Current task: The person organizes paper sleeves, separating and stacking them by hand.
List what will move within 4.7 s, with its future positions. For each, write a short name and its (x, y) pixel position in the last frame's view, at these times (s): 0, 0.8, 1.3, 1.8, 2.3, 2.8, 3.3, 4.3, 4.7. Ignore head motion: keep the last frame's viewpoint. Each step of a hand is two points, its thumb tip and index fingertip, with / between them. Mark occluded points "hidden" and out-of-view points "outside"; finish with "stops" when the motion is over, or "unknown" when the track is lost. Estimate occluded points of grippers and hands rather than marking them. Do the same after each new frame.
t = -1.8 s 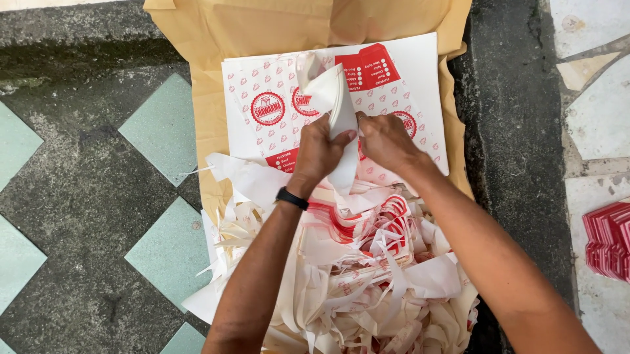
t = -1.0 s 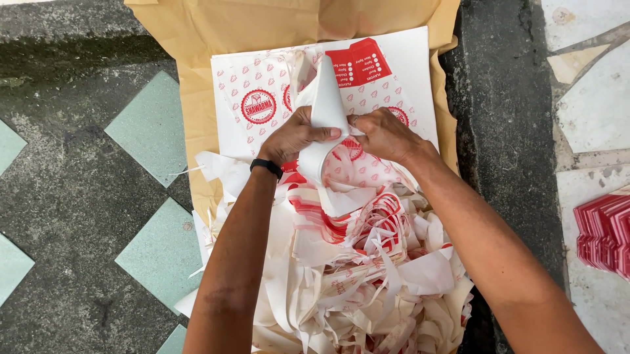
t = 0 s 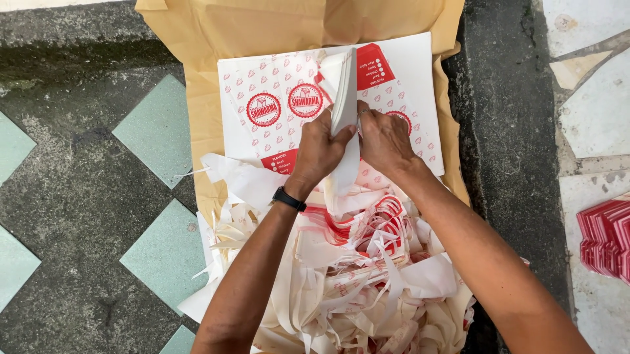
stack of red and white shawarma sleeves: (356, 138) (335, 119) (353, 112) (361, 106) (339, 118) (331, 137) (338, 148) (343, 153) (344, 154)
curled stack of shawarma sleeves with trim: (282, 108) (282, 108) (282, 108) (282, 108) (282, 108) (277, 105) (267, 106) (268, 115) (269, 116)
bundle of white paper offcuts: (344, 123) (305, 149) (299, 130) (324, 119) (277, 143) hidden hidden hidden hidden
left hand: (352, 127)/(348, 114) (317, 143)/(304, 140) (320, 130)/(310, 118) (354, 111)/(343, 103) (295, 145)/(280, 133) (311, 131)/(286, 143) (302, 134)/(299, 165) (312, 152)/(302, 180) (312, 159)/(305, 188)
right hand: (368, 125)/(362, 112) (336, 147)/(329, 133) (364, 127)/(361, 113) (366, 117)/(369, 100) (356, 141)/(353, 132) (339, 162)/(343, 150) (349, 167)/(350, 156) (367, 161)/(345, 161) (363, 164)/(348, 164)

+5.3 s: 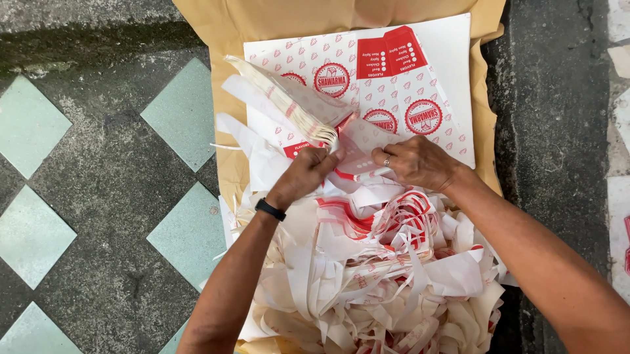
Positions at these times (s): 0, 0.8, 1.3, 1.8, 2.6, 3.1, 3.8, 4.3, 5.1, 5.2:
stack of red and white shawarma sleeves: (369, 146) (363, 153) (373, 152) (365, 153) (371, 152) (364, 165) (371, 161) (369, 169) (375, 162) (377, 160)
curled stack of shawarma sleeves with trim: (293, 106) (289, 110) (291, 115) (290, 110) (290, 114) (283, 122) (284, 125) stops
left hand: (341, 155)/(326, 178) (322, 151)/(309, 174) (330, 153)/(332, 178) (316, 154)/(320, 175) (333, 154)/(329, 179) (315, 171)/(310, 196) (331, 173)/(328, 196) (311, 178)/(315, 203) (334, 168)/(344, 182) (336, 169)/(345, 183)
right hand: (389, 155)/(374, 156) (374, 170)/(368, 165) (389, 163)/(380, 166) (383, 163)/(371, 162) (397, 153)/(376, 160) (372, 179)/(369, 178) (397, 171)/(379, 173) (376, 189)/(370, 185) (407, 170)/(375, 162) (408, 171)/(377, 163)

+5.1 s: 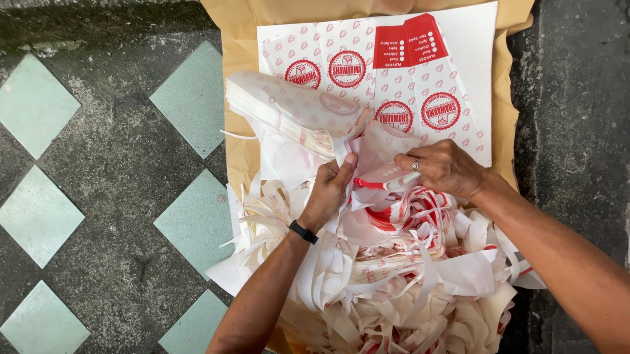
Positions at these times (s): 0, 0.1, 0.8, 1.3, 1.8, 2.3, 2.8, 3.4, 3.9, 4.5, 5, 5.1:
stack of red and white shawarma sleeves: (389, 155) (391, 154) (390, 154) (413, 135) (445, 128) (443, 168) (512, 166) (518, 154) (528, 153) (589, 142) (418, 237) (420, 238)
curled stack of shawarma sleeves with trim: (297, 118) (299, 116) (301, 106) (299, 112) (316, 100) (322, 96) (306, 108) (312, 111) stops
left hand: (346, 160)/(355, 175) (348, 161)/(356, 176) (341, 163)/(338, 182) (324, 160)/(335, 175) (305, 146)/(271, 140) (376, 154)/(388, 143) (360, 156)/(357, 152) (404, 172)/(381, 179) (367, 154)/(368, 153) (411, 118)/(428, 156) (396, 217)/(396, 212) (394, 219)/(383, 225)
right hand: (421, 165)/(389, 156) (422, 167)/(391, 157) (421, 163)/(390, 163) (445, 138)/(434, 129) (470, 130)/(471, 130) (471, 181)/(473, 181) (542, 179)/(572, 157) (553, 160)/(579, 142) (553, 162)/(576, 162) (616, 165)/outside (424, 262)/(428, 266) (428, 262)/(430, 265)

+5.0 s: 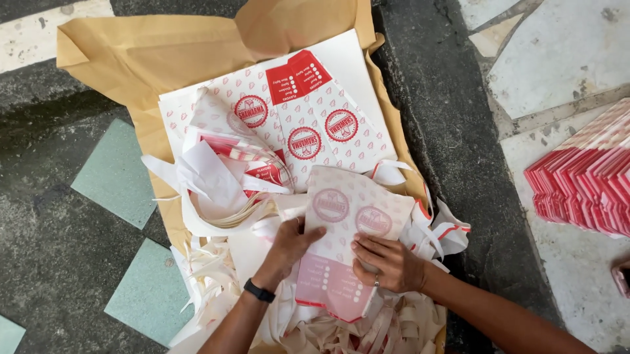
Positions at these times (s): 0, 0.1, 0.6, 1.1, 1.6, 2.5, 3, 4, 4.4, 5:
stack of red and white shawarma sleeves: (346, 241) (350, 241) (347, 243) (348, 237) (347, 235) (618, 139) outside outside outside outside
left hand: (326, 229)/(328, 223) (327, 230)/(321, 239) (322, 231)/(318, 224) (324, 230)/(321, 220) (323, 230)/(316, 219) (582, 137)/(576, 108) outside outside outside outside
right hand: (354, 262)/(357, 265) (357, 261)/(359, 264) (391, 265)/(362, 257) (384, 220)/(383, 216) (376, 222)/(391, 216) (614, 185)/(628, 166) outside outside outside outside

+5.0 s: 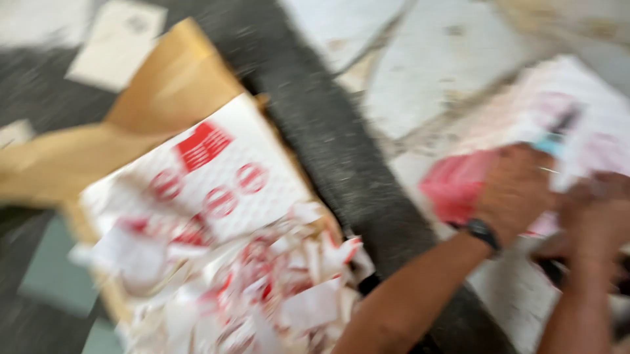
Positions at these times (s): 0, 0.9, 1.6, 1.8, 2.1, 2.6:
curled stack of shawarma sleeves with trim: hidden (137, 215) (118, 220) (115, 220) (92, 231) (84, 248)
left hand: (582, 190)/(541, 175) (215, 217)/(200, 213) (138, 188)/(134, 189) (153, 191)/(138, 192) (137, 198)/(140, 199) (146, 243)/(139, 238)
right hand: (573, 190)/(594, 178) (216, 214)/(205, 193) (182, 219)/(162, 182) (166, 224)/(167, 179) (170, 232)/(154, 193) (148, 239)/(149, 222)

